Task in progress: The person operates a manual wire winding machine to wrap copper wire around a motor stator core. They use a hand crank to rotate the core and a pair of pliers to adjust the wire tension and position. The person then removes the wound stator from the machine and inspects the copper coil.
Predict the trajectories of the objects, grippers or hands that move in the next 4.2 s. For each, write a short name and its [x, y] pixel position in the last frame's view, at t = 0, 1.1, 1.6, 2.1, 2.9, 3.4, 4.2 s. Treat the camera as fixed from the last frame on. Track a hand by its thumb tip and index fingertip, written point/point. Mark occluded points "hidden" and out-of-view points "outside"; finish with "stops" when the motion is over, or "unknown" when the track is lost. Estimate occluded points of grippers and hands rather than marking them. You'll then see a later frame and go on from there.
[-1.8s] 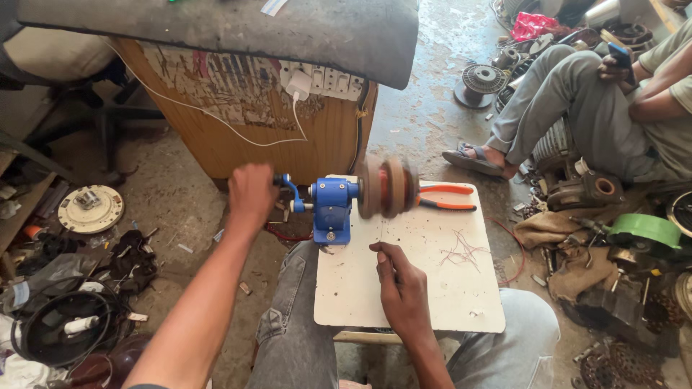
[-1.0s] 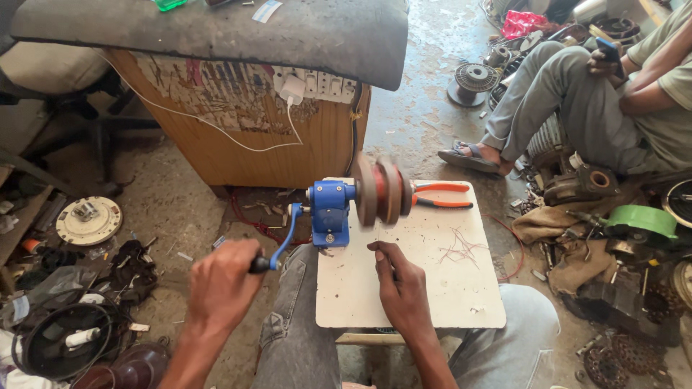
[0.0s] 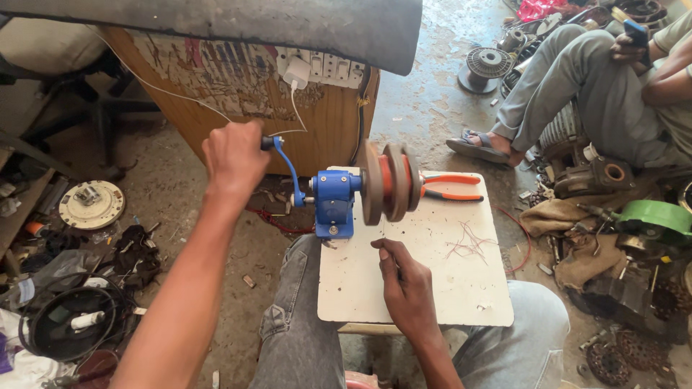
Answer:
blue hand crank with black grip: [283, 153] [280, 249] [275, 172] [287, 170] [279, 247] [276, 186] [289, 186]
left hand: [257, 146]/[256, 139] [260, 255]/[251, 258] [263, 157]/[243, 155] [268, 170]/[263, 164] [262, 258]/[253, 257] [256, 182]/[244, 175] [276, 190]/[269, 179]

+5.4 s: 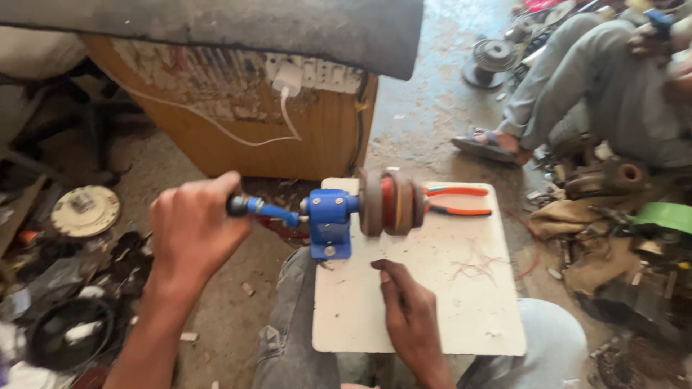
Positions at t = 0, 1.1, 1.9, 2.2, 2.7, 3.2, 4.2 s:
blue hand crank with black grip: [265, 209] [286, 214] [271, 260] [269, 219] [279, 166] [284, 235] [271, 180]
brown coil former wound with copper wire: [391, 202] [388, 187] [395, 203] [395, 198] [392, 195] [391, 190] [392, 197]
left hand: [250, 204]/[232, 198] [270, 229]/[266, 216] [249, 264]/[242, 264] [251, 209]/[231, 212] [255, 161]/[253, 153] [264, 250]/[265, 238] [259, 170]/[240, 165]

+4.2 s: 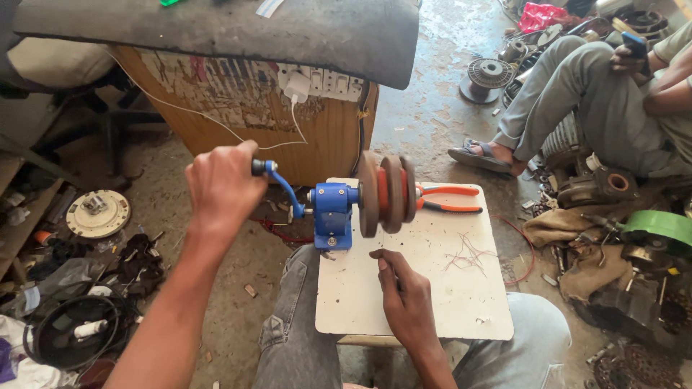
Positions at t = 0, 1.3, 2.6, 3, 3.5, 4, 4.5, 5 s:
blue hand crank with black grip: [277, 177] [279, 257] [289, 212] [284, 259] [274, 212] [280, 165] [289, 211] [281, 262]
left hand: [267, 167]/[249, 163] [260, 270]/[255, 268] [275, 221]/[272, 208] [268, 277]/[266, 261] [254, 208]/[241, 202] [261, 156]/[258, 146] [273, 218]/[272, 209] [262, 280]/[262, 268]

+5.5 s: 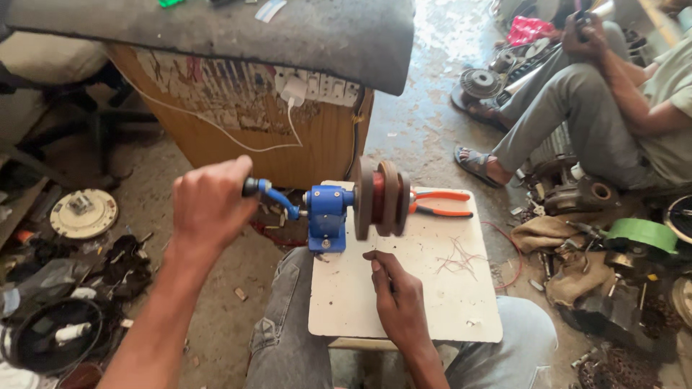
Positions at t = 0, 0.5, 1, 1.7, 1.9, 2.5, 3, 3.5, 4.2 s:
blue hand crank with black grip: [272, 194] [284, 173] [286, 238] [271, 237] [270, 210] [280, 167] [282, 228] [274, 259] [276, 168]
left hand: [257, 184]/[241, 181] [265, 169]/[260, 163] [266, 255]/[266, 245] [248, 242]/[240, 239] [247, 211]/[238, 202] [258, 161]/[255, 154] [270, 237]/[267, 228] [252, 270]/[250, 269] [259, 160]/[252, 156]

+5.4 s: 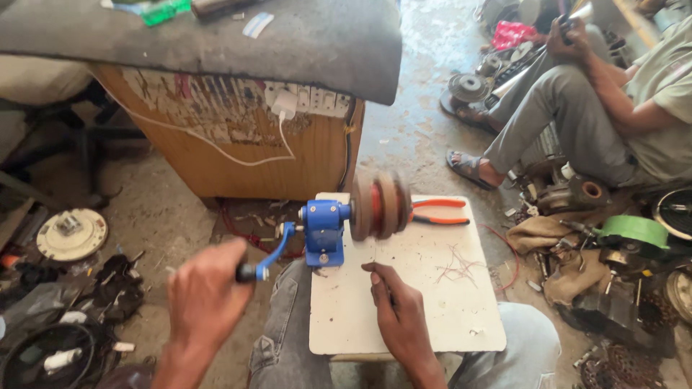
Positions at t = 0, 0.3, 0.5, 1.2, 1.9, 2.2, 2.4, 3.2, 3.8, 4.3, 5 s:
blue hand crank with black grip: [269, 260] [267, 204] [269, 181] [278, 255] [265, 223] [269, 184] [273, 178] [275, 268] [265, 216] [276, 182] [277, 252]
left hand: [247, 271]/[233, 267] [249, 195]/[237, 187] [252, 174]/[244, 164] [258, 266]/[263, 250] [241, 220]/[233, 212] [254, 175]/[242, 170] [250, 171]/[250, 162] [258, 278]/[257, 272] [245, 209]/[233, 210] [257, 182]/[255, 171] [265, 265]/[262, 254]

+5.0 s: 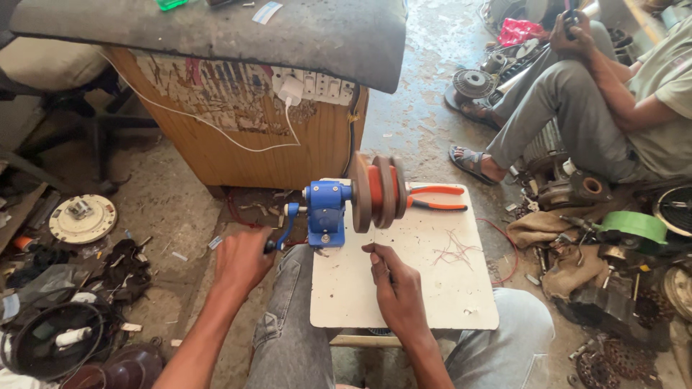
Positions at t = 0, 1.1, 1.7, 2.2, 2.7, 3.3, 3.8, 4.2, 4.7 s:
blue hand crank with black grip: [283, 237] [274, 164] [284, 201] [284, 227] [267, 241] stops
thin copper wire strand: [374, 236] [373, 233] [374, 233] [375, 239] [374, 239] [373, 239] [375, 239] [374, 244] [383, 214]
left hand: [271, 249]/[268, 239] [260, 157]/[250, 153] [268, 207]/[266, 198] [273, 251]/[264, 220] [315, 259]/[321, 221] [392, 127]/[379, 97] [389, 191]/[385, 157] [386, 156]/[379, 146] [374, 199]/[381, 179]
right hand: [374, 257]/[367, 250] [373, 253]/[365, 248] [373, 255]/[366, 249] [373, 263]/[365, 254] [368, 268]/[361, 258] [372, 264]/[364, 255] [372, 262]/[364, 254] [375, 272]/[365, 263] [388, 248]/[368, 239]

